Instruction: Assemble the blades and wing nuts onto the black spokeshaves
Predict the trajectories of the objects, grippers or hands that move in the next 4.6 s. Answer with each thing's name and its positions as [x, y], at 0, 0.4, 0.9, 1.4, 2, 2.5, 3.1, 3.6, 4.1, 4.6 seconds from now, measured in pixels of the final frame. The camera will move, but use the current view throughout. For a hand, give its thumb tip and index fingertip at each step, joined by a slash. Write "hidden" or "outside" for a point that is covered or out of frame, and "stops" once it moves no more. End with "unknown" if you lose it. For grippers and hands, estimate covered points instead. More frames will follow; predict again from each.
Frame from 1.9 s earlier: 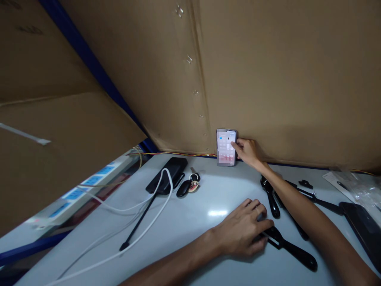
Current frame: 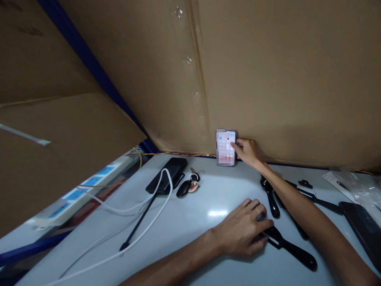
black spokeshave: [272, 236] [272, 236] [272, 236] [272, 236] [272, 236] [272, 236] [270, 234] [271, 231] [267, 224] [271, 225]
left hand: [267, 241]/[274, 227] [267, 241]/[274, 227] [267, 242]/[273, 228] [267, 240]/[274, 228] [267, 241]/[273, 228] [267, 241]/[273, 227] [265, 239]/[274, 226] [266, 237]/[273, 224] [265, 228]/[268, 221] [280, 245]/[261, 247]
right hand: [229, 144]/[232, 147] [229, 144]/[232, 147] [229, 145]/[232, 146] [229, 145]/[232, 146] [229, 145]/[232, 146] [229, 145]/[232, 146] [229, 147]/[231, 144] [240, 147]/[242, 143] [296, 195]/[288, 196] [278, 266]/[279, 254]

